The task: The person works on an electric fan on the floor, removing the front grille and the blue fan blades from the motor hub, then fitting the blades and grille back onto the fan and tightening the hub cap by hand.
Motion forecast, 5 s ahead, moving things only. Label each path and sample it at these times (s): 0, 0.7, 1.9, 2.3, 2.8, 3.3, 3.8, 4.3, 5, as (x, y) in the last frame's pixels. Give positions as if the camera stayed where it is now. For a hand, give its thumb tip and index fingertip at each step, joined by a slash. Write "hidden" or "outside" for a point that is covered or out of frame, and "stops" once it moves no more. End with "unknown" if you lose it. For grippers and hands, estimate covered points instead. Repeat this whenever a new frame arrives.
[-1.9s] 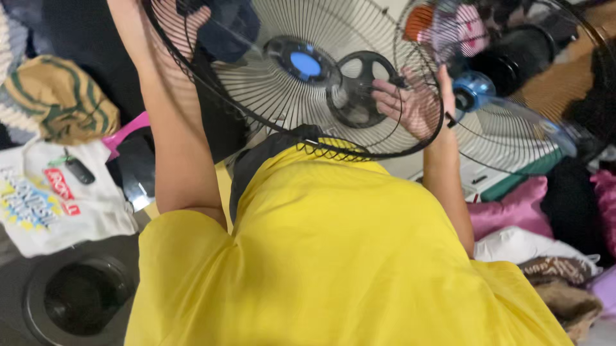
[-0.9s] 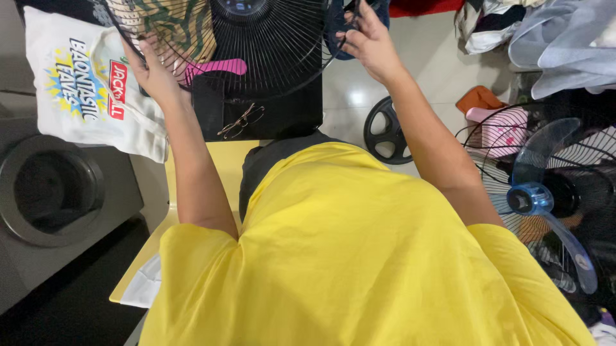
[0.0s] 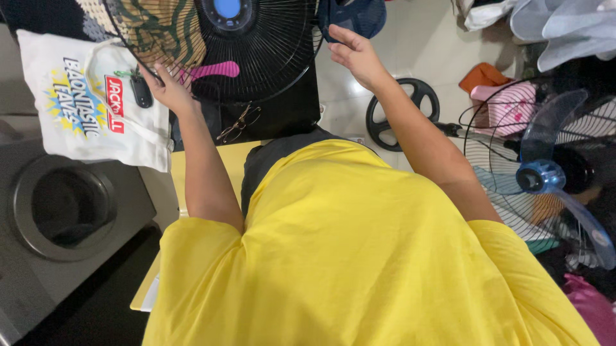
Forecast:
black wire front fan grille: (225, 15) (239, 9) (239, 9) (239, 9) hidden hidden hidden hidden hidden
blue translucent fan blades: (543, 177) (543, 177) (536, 184) (535, 186) (526, 186) stops
small black blade hub cap: (527, 178) (527, 178) (527, 178) (520, 188) (518, 191) (517, 189) (526, 193) (509, 190) (508, 190)
left hand: (146, 50)/(126, 46) outside (526, 172)/(548, 171) (535, 157)/(557, 177) (523, 154)/(546, 182) stops
right hand: (329, 41)/(326, 17) (490, 151)/(498, 138) (505, 199)/(501, 189) (502, 190)/(491, 186) (501, 176)/(488, 193) (506, 194)/(490, 175) (504, 183)/(506, 197) (493, 199)/(493, 199) (497, 200)/(492, 195)

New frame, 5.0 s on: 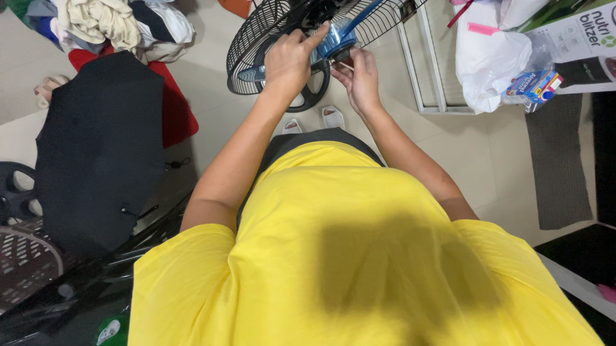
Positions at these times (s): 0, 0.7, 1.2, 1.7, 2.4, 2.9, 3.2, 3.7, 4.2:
right hand: (355, 49)/(351, 47) (354, 48)/(342, 53) (335, 55)/(351, 48) (346, 46)/(352, 38) (340, 48)/(347, 41) (349, 44)/(337, 50) (333, 65)/(347, 52) (356, 48)/(356, 46) (353, 49)/(341, 58)

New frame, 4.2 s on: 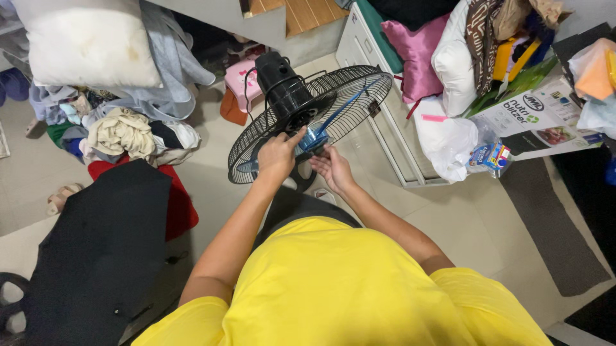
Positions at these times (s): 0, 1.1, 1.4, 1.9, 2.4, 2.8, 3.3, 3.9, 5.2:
blue translucent fan blades: (312, 138) (309, 138) (308, 136) (305, 133) (304, 135) (304, 135) (305, 136) (300, 139) (241, 130)
small black blade hub cap: (320, 150) (314, 149) (313, 148) (312, 146) (310, 147) (310, 148) (312, 148) (309, 155) (229, 162)
left hand: (290, 147)/(306, 128) (286, 148)/(302, 128) (284, 147)/(301, 127) (282, 145)/(297, 126) (281, 147)/(296, 126) (281, 146)/(295, 127) (282, 147)/(297, 128) (287, 153)/(287, 129) (242, 167)/(221, 150)
right hand: (327, 144)/(318, 151) (319, 146)/(323, 141) (318, 145)/(319, 142) (315, 141)/(318, 138) (313, 146)/(315, 144) (315, 141)/(316, 140) (309, 152)/(315, 143) (318, 149)/(311, 154) (243, 166)/(235, 152)

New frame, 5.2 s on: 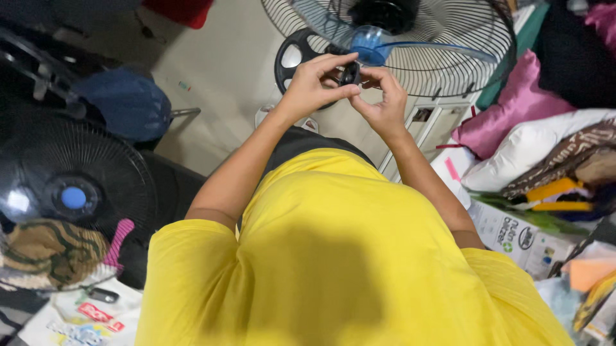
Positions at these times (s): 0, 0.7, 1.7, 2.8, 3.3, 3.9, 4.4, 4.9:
blue translucent fan blades: (371, 45) (371, 45) (371, 45) (365, 61) (363, 64) (349, 89) (251, 76) (88, 142)
small black blade hub cap: (350, 74) (111, 173) (131, 200) stops
left hand: (355, 92)/(356, 54) (102, 179)/(61, 175) (102, 158)/(82, 149) (348, 75)/(362, 40) (349, 78)/(357, 48) (336, 106)/(344, 79) (232, 108)/(211, 82) (109, 184)/(28, 180)
right hand: (351, 90)/(364, 71) (178, 179)/(158, 168) (189, 150)/(178, 146) (359, 77)/(384, 50) (361, 80)/(382, 56) (348, 109)/(367, 91) (290, 114)/(288, 85) (150, 113)/(149, 116)

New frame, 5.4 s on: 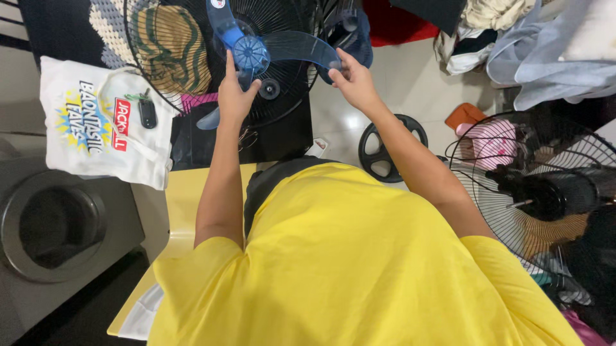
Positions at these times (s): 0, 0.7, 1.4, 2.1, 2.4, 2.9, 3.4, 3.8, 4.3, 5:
blue translucent fan blades: (250, 55) (249, 64) (250, 69) (250, 69) (250, 69) (250, 69) hidden hidden hidden hidden
black rear grille locking nut: (542, 201) (542, 201) (542, 201) (542, 201) (542, 201) (542, 206) (534, 205) (527, 205) (523, 203) (527, 207)
left hand: (265, 75)/(223, 33) (256, 85)/(220, 36) (439, 83)/(460, 78) (537, 214)/(561, 212) (559, 215)/(582, 213) (600, 222)/outside outside outside outside outside
right hand: (324, 64)/(332, 36) (327, 85)/(331, 68) (480, 160)/(483, 150) (565, 225)/(532, 208) (570, 219)/(543, 205) (572, 212)/(543, 198) (568, 207)/(538, 194) (561, 207)/(537, 196) (539, 192)/(526, 214) (560, 216)/(545, 197)

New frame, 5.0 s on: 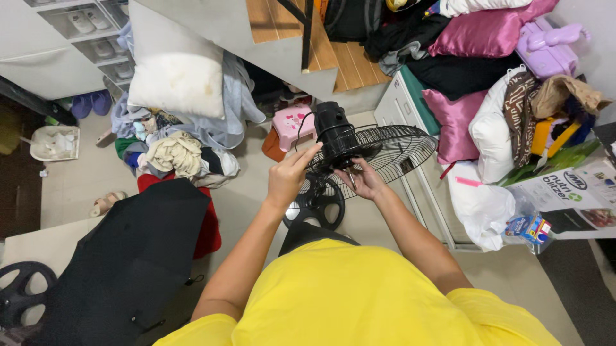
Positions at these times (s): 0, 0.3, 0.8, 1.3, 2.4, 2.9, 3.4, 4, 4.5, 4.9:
right hand: (351, 155)/(336, 163) (337, 164)/(355, 157) (351, 153)/(338, 159) (357, 156)/(349, 157) (348, 155)/(338, 155) (354, 158)/(342, 164) (336, 166)/(354, 156) (336, 168)/(354, 158) (350, 156)/(339, 160) (355, 161)/(359, 162)

